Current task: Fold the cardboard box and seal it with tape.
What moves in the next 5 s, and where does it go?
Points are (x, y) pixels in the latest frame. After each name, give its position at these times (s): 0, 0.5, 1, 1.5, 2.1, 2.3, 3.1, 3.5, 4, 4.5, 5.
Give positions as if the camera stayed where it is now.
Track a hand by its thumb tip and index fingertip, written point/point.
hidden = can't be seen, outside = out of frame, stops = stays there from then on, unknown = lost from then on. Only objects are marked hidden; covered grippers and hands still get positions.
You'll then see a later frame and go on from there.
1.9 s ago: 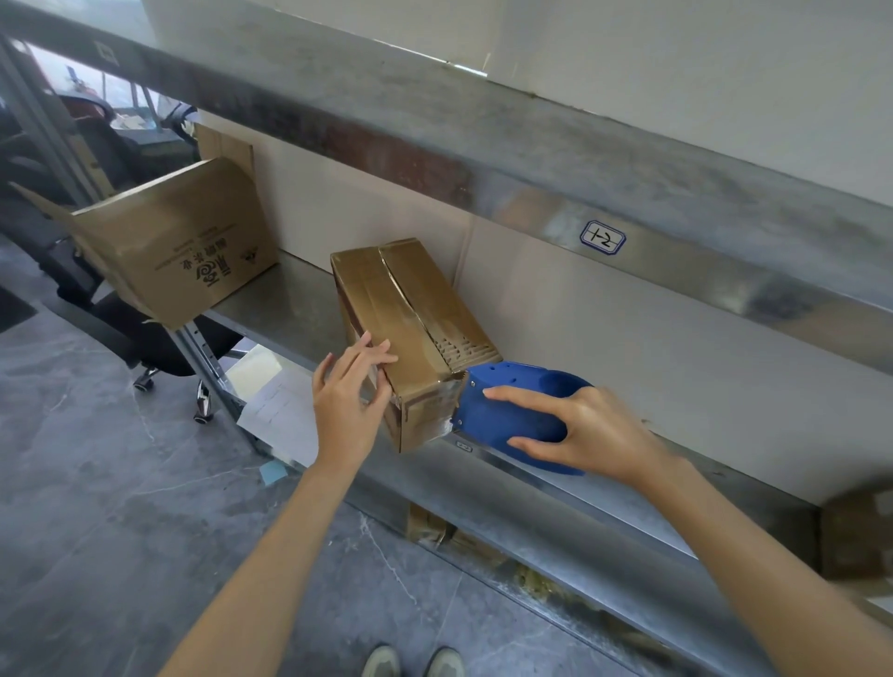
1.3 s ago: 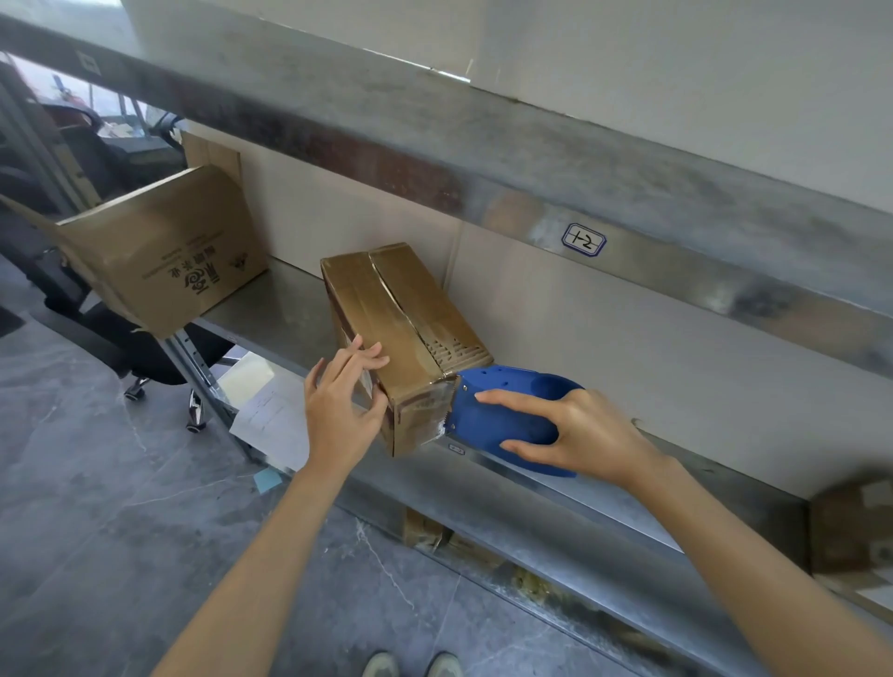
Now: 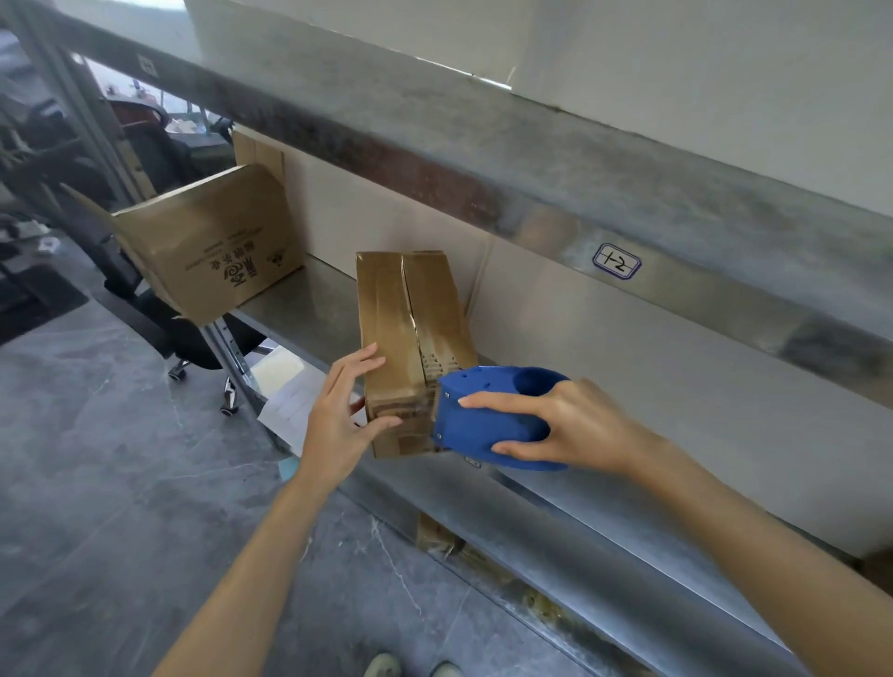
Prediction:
blue tape dispenser: (500, 415) (598, 404) (595, 411) (553, 400) (527, 405) (536, 409) (552, 413) stops
left hand: (405, 418)/(384, 359) (406, 415)/(389, 358) (407, 416)/(390, 357) (405, 417)/(385, 358) (405, 417)/(383, 358) (405, 416)/(382, 358) (405, 414)/(387, 355) (403, 405)/(388, 349) (412, 398)/(389, 352) (382, 391)/(387, 356) (374, 387)/(389, 357)
right hand: (495, 434)/(464, 386) (579, 428)/(552, 381) (567, 410)/(550, 359) (521, 425)/(503, 371) (522, 400)/(535, 354) (532, 407)/(546, 364) (490, 392)/(500, 327) (450, 400)/(451, 353) (433, 399)/(450, 359) (444, 384)/(449, 360) (456, 373)/(450, 348)

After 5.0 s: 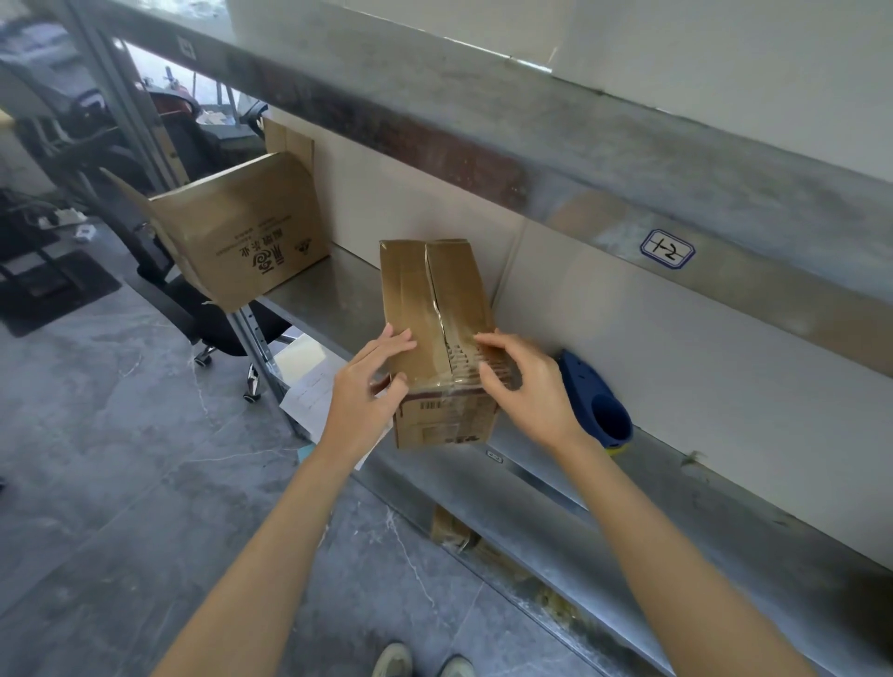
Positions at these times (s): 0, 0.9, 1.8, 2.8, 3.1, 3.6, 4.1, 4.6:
taped cardboard box with red stripe and white label: (440, 343) (440, 343) (439, 342) (439, 342) (440, 342) (448, 334) (439, 328) (429, 323)
left hand: (400, 376)/(417, 346) (383, 384)/(413, 344) (426, 374)/(417, 347) (426, 401)/(418, 344) (415, 410)/(418, 343) (489, 405)/(463, 348) (406, 301)/(393, 270) (393, 284)/(390, 246)
right hand: (484, 365)/(478, 339) (502, 381)/(484, 338) (500, 358)/(483, 335) (471, 391)/(474, 341) (493, 387)/(479, 335) (520, 367)/(517, 334) (490, 343)/(516, 318) (488, 331)/(519, 303)

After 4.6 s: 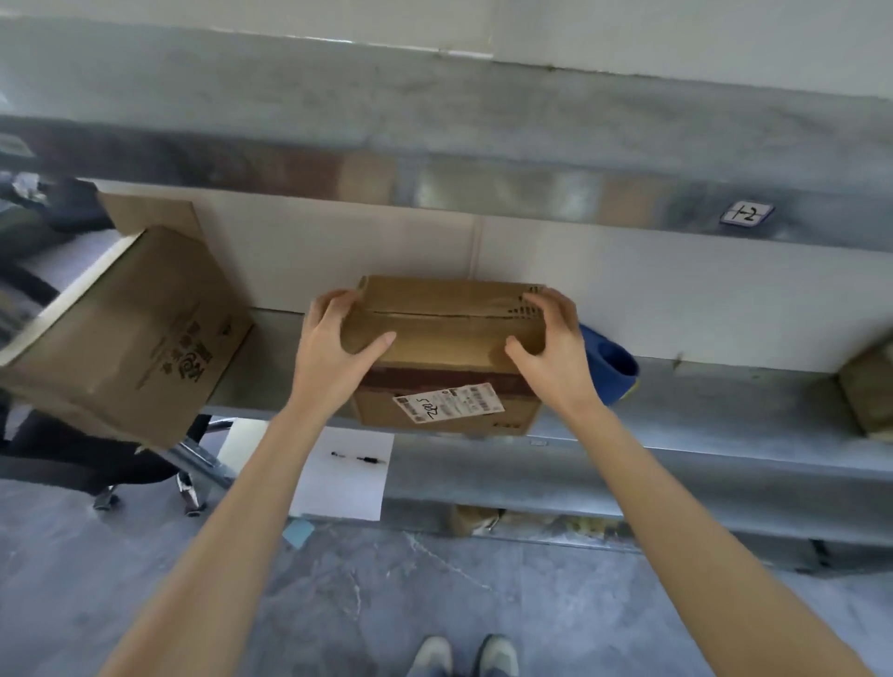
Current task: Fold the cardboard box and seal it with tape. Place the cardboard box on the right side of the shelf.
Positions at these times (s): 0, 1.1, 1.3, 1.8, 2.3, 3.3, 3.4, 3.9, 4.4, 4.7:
taped cardboard box with red stripe and white label: (446, 355) (456, 363) (455, 361) (455, 355) (455, 353) (644, 327) (691, 338) (782, 355) (739, 369) (735, 372)
left hand: (392, 332)/(365, 293) (405, 333)/(388, 283) (391, 316)/(370, 282) (373, 353)/(343, 314) (380, 368)/(352, 318) (560, 395)/(535, 333) (619, 403)/(592, 343) (745, 379)/(725, 324) (725, 352)/(706, 301) (741, 357)/(719, 307)
right hand: (510, 337)/(524, 297) (495, 336)/(507, 295) (502, 325)/(519, 305) (501, 369)/(537, 311) (489, 383)/(526, 312) (828, 434)/outside outside outside outside outside

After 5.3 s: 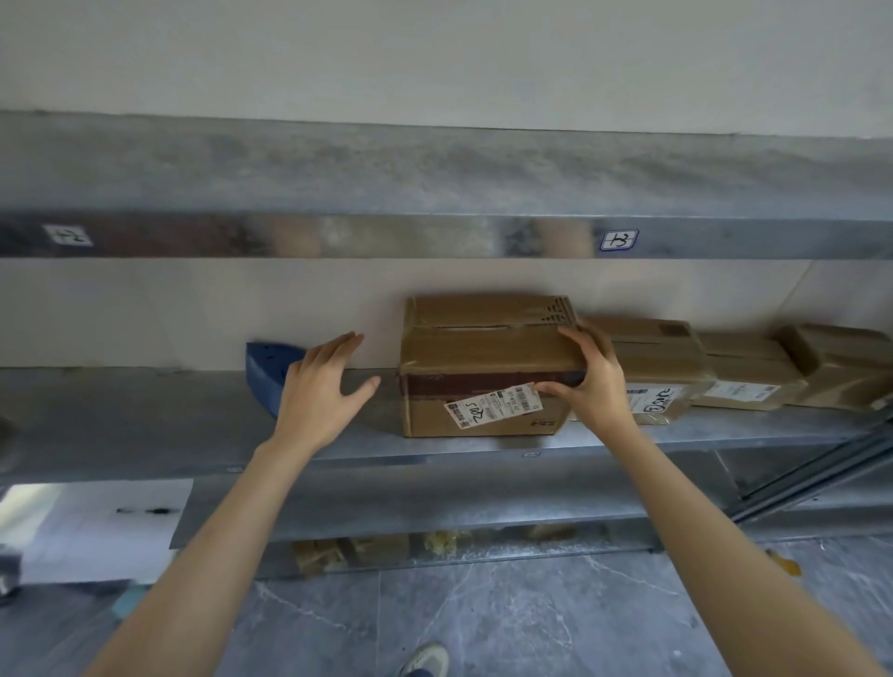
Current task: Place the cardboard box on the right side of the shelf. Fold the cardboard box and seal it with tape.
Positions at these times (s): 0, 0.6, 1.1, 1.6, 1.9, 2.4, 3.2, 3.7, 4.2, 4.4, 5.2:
taped cardboard box with red stripe and white label: (488, 366) (263, 376) stops
cardboard box with black Chinese print: outside outside outside outside outside outside outside outside (50, 388) (80, 384) (64, 381)
left hand: (377, 378)/(360, 335) (338, 375)/(314, 326) (65, 433)/(21, 378) outside outside outside outside outside outside outside outside
right hand: (534, 389)/(559, 330) (496, 344)/(517, 297) (248, 367)/(263, 297) outside outside outside outside outside (78, 390)/(115, 348) (106, 393)/(136, 347) (102, 339)/(118, 308)

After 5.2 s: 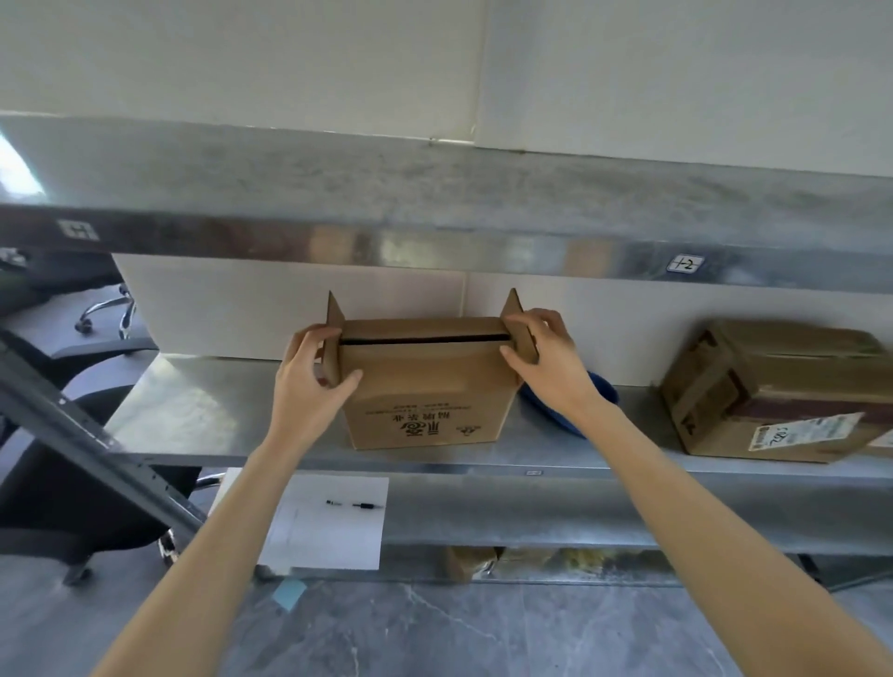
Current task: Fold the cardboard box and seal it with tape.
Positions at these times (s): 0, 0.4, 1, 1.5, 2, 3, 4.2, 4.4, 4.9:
left hand: (359, 369)/(340, 330) (353, 378)/(337, 357) (348, 384)/(334, 371) (362, 360)/(341, 357) (363, 392)/(345, 363) (375, 421)/(374, 377) (379, 369)/(353, 336) (378, 364)/(353, 336) (374, 363)/(354, 314)
right hand: (506, 346)/(510, 319) (513, 346)/(509, 326) (504, 351)/(507, 347) (500, 358)/(512, 372) (504, 354)/(504, 360) (494, 333)/(510, 282) (470, 355)/(482, 299) (470, 355)/(475, 304) (481, 355)/(504, 303)

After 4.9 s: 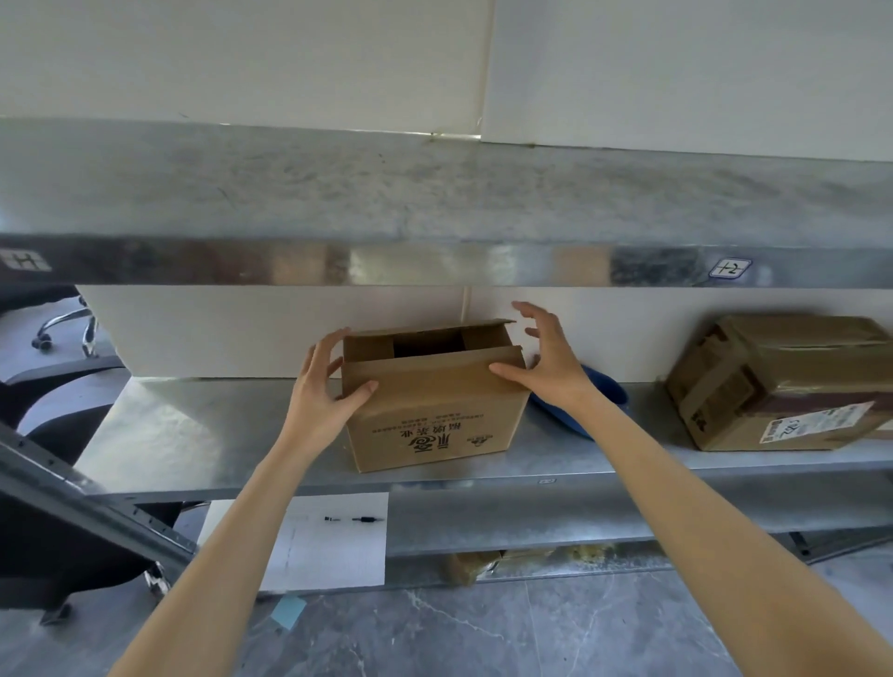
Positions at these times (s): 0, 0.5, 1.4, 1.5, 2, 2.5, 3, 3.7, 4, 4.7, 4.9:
blue tape dispenser: (579, 401) (579, 401) (579, 401) (579, 401) (585, 393) (581, 396) (604, 339) (492, 362) (492, 366) (508, 382) (510, 384)
cardboard box with black Chinese print: (433, 396) (460, 400) (471, 395) (473, 395) (480, 395) (476, 396) (476, 397) (474, 411) stops
left hand: (377, 383)/(353, 330) (406, 390)/(397, 364) (446, 386)/(438, 362) (446, 387)/(438, 362) (449, 389)/(440, 362) (424, 387)/(416, 356) (426, 390)/(422, 363) (434, 388)/(422, 360) (432, 388)/(421, 359) (418, 367)/(445, 338) (419, 371)/(444, 352)
right hand: (491, 366)/(512, 308) (524, 371)/(527, 354) (559, 342)/(551, 326) (571, 360)/(571, 341) (576, 415)/(567, 359) (578, 418)/(562, 355) (594, 332)/(600, 299) (487, 368)/(471, 321) (485, 367)/(464, 323) (499, 391)/(466, 346) (499, 393)/(466, 346)

